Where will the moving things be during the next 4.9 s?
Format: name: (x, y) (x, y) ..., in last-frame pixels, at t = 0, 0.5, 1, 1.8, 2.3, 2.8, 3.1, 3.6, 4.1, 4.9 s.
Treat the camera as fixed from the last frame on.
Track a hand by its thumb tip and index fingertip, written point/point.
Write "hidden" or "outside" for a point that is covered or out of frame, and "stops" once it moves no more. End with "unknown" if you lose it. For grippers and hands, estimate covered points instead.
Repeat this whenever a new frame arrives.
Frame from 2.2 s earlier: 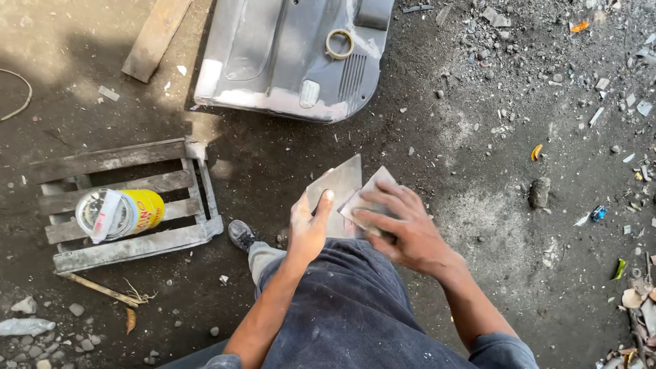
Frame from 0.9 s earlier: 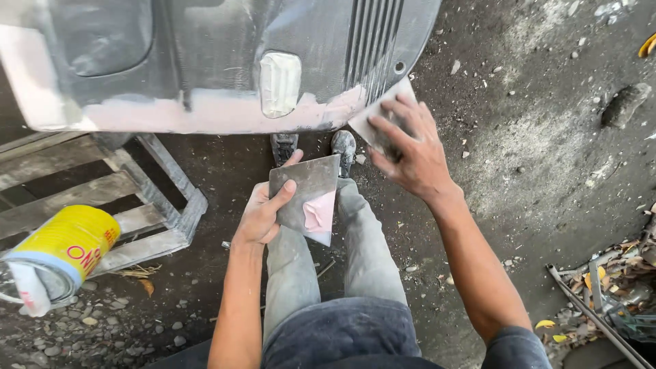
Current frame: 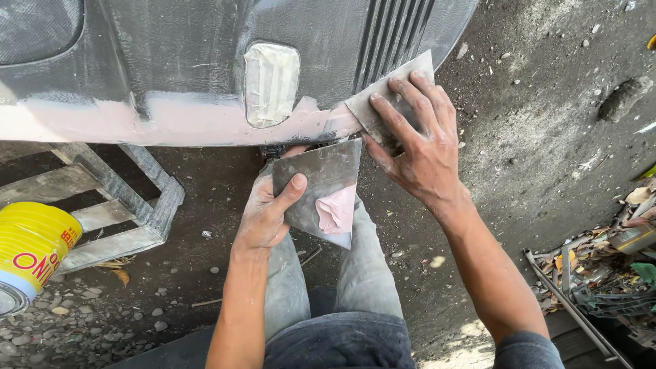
large metal plate with pink filler: (319, 191) (322, 190) (351, 203) (320, 182) (321, 170) (319, 169) (321, 172) (321, 175) (315, 169) (324, 193)
small metal putty spreader: (393, 101) (399, 120) (397, 228) (432, 111) (432, 57) (436, 70) (432, 54) (429, 61) (452, 94) (376, 212)
left hand: (302, 180)/(311, 151) (302, 179)/(311, 152) (334, 198)/(346, 190) (302, 174)/(315, 166) (300, 163)/(314, 154) (299, 162)/(310, 151) (301, 166)/(313, 156) (303, 167)/(313, 156) (296, 166)/(311, 159) (314, 186)/(319, 178)
right hand: (367, 140)/(375, 99) (376, 155)/(385, 121) (392, 285)/(392, 239) (420, 168)/(412, 123) (419, 115)/(408, 69) (424, 122)/(418, 80) (420, 112)/(411, 66) (413, 114)/(409, 73) (436, 139)/(431, 103) (381, 256)/(362, 232)

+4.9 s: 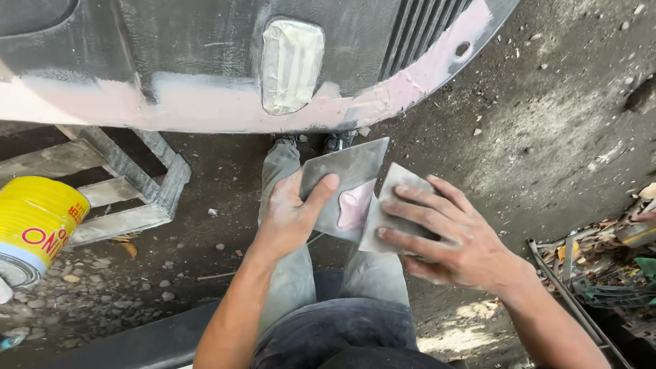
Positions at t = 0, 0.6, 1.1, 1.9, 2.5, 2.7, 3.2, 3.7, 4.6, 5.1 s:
large metal plate with pink filler: (343, 188) (296, 169) (288, 170) (311, 201) (275, 188) (264, 167) (265, 163) stops
small metal putty spreader: (398, 210) (388, 116) (385, 117) (372, 218) (362, 196) (378, 134) (371, 126) (398, 153) (415, 140) (422, 92)
left hand: (334, 181)/(338, 171) (269, 165)/(282, 146) (261, 161)/(276, 144) (289, 189)/(303, 175) (253, 177)/(269, 168) (232, 161)/(248, 149) (233, 157)/(250, 141) (235, 158)/(250, 142) (241, 160)/(256, 146) (242, 161)/(255, 145)
right hand: (401, 256)/(382, 232) (355, 154)/(370, 113) (344, 146)/(367, 106) (360, 266)/(355, 232) (356, 240)/(337, 210) (344, 174)/(356, 132) (336, 149)/(350, 113) (370, 182)/(384, 150) (392, 172)/(398, 139) (392, 140)/(401, 101)

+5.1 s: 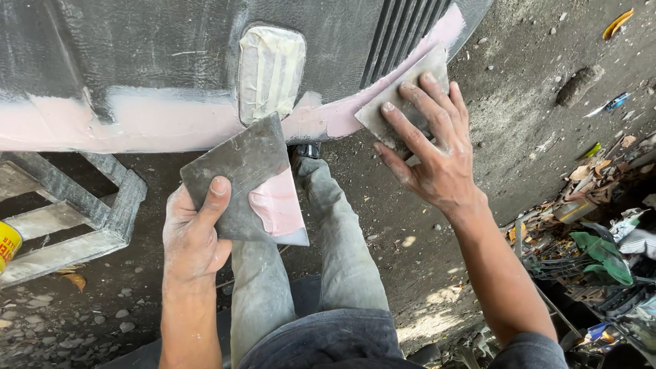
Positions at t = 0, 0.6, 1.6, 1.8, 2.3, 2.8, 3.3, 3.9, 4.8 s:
large metal plate with pink filler: (249, 183) (250, 185) (272, 192) (281, 198) (296, 216) (272, 181) (273, 197) (291, 220) (270, 178)
small metal putty spreader: (405, 100) (405, 105) (394, 151) (388, 183) (353, 222) (379, 143) (358, 138) (359, 209) (371, 140)
left hand: (220, 184)/(231, 164) (219, 185)/(229, 167) (243, 192)/(256, 167) (256, 193)/(271, 185) (288, 217)/(287, 207) (241, 184)/(246, 160) (245, 204)/(256, 179) (274, 212)/(281, 196) (244, 188)/(255, 165)
right hand: (376, 149)/(385, 110) (374, 150)/(386, 111) (362, 186)/(377, 153) (376, 214)/(385, 184) (352, 260)/(333, 239) (344, 169)/(361, 150) (338, 160)/(345, 140) (349, 251)/(342, 235) (333, 162)/(347, 151)

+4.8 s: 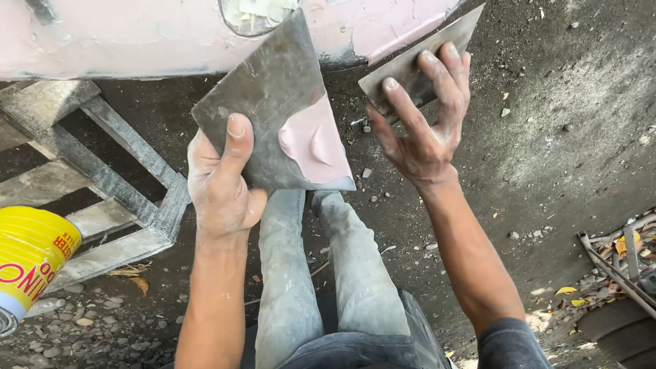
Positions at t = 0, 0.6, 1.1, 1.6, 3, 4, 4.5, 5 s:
large metal plate with pink filler: (275, 113) (276, 108) (273, 113) (278, 110) (340, 164) (274, 112) (270, 115) (288, 169)
small metal putty spreader: (420, 68) (419, 69) (420, 63) (432, 76) (396, 185) (420, 67) (393, 81) (380, 158)
left hand: (235, 121)/(255, 99) (238, 116)/(254, 101) (238, 119)/(251, 105) (244, 117)/(260, 99) (320, 167)/(331, 151) (236, 120)/(252, 93) (230, 122)/(248, 99) (253, 167)/(272, 165)
right hand: (368, 113)/(386, 86) (372, 104)/(395, 84) (375, 111)/(390, 78) (389, 112)/(417, 83) (393, 249)/(393, 219) (381, 115)/(398, 74) (362, 99)/(378, 69) (365, 212)/(368, 181)

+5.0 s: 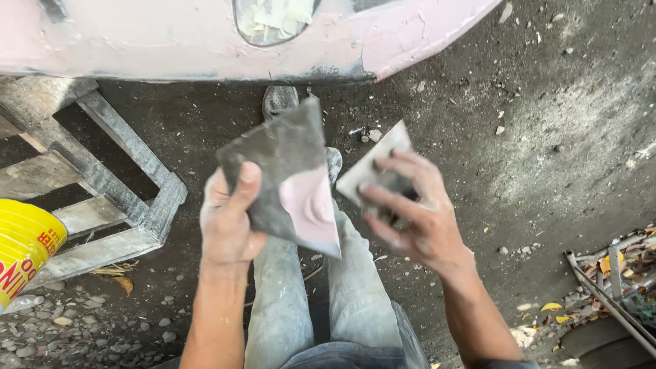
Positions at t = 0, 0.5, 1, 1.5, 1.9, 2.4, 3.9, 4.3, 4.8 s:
large metal plate with pink filler: (284, 176) (270, 131) (329, 176) (308, 129) (307, 134) (307, 143) (291, 135) (328, 170) (292, 144)
small metal putty spreader: (377, 169) (396, 108) (382, 207) (490, 56) (480, 54) (454, 87) (462, 72) (385, 202) (441, 94)
left hand: (248, 173)/(268, 172) (230, 138)/(247, 112) (299, 165)/(315, 148) (277, 136)/(290, 114) (278, 138)/(290, 110) (282, 151)/(296, 131) (257, 141)/(271, 128) (306, 177)/(315, 165) (255, 152)/(274, 134)
right hand: (360, 223)/(364, 192) (350, 128)/(367, 92) (374, 257)/(369, 224) (449, 110)/(479, 59) (457, 100)/(476, 48) (426, 135)/(442, 95) (441, 133)/(454, 74) (381, 270)/(382, 224) (408, 145)/(428, 98)

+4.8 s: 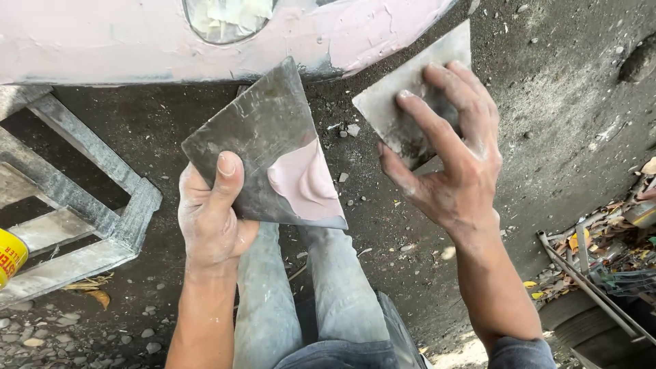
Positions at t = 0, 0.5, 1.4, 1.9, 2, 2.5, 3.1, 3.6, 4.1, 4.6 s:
large metal plate with pink filler: (266, 151) (264, 151) (242, 135) (236, 142) (237, 166) (365, 270) (289, 228) (243, 142) (241, 132) (302, 173)
small metal putty spreader: (416, 94) (401, 95) (396, 121) (375, 137) (381, 160) (384, 277) (386, 224) (399, 84) (387, 52) (341, 208)
left hand: (227, 161)/(248, 140) (225, 160)/(246, 135) (197, 145)/(218, 112) (195, 152)/(216, 125) (200, 170)/(220, 147) (374, 273)/(378, 232) (261, 209)/(282, 190) (205, 143)/(222, 120) (201, 131)/(220, 116) (278, 172)/(288, 163)
right hand: (386, 146)/(403, 98) (375, 140)/(389, 97) (358, 155)/(375, 117) (345, 173)/(357, 136) (361, 191)/(374, 155) (365, 299)/(360, 262) (388, 276)/(366, 257) (353, 128)/(377, 106) (321, 84)/(359, 72) (338, 264)/(349, 225)

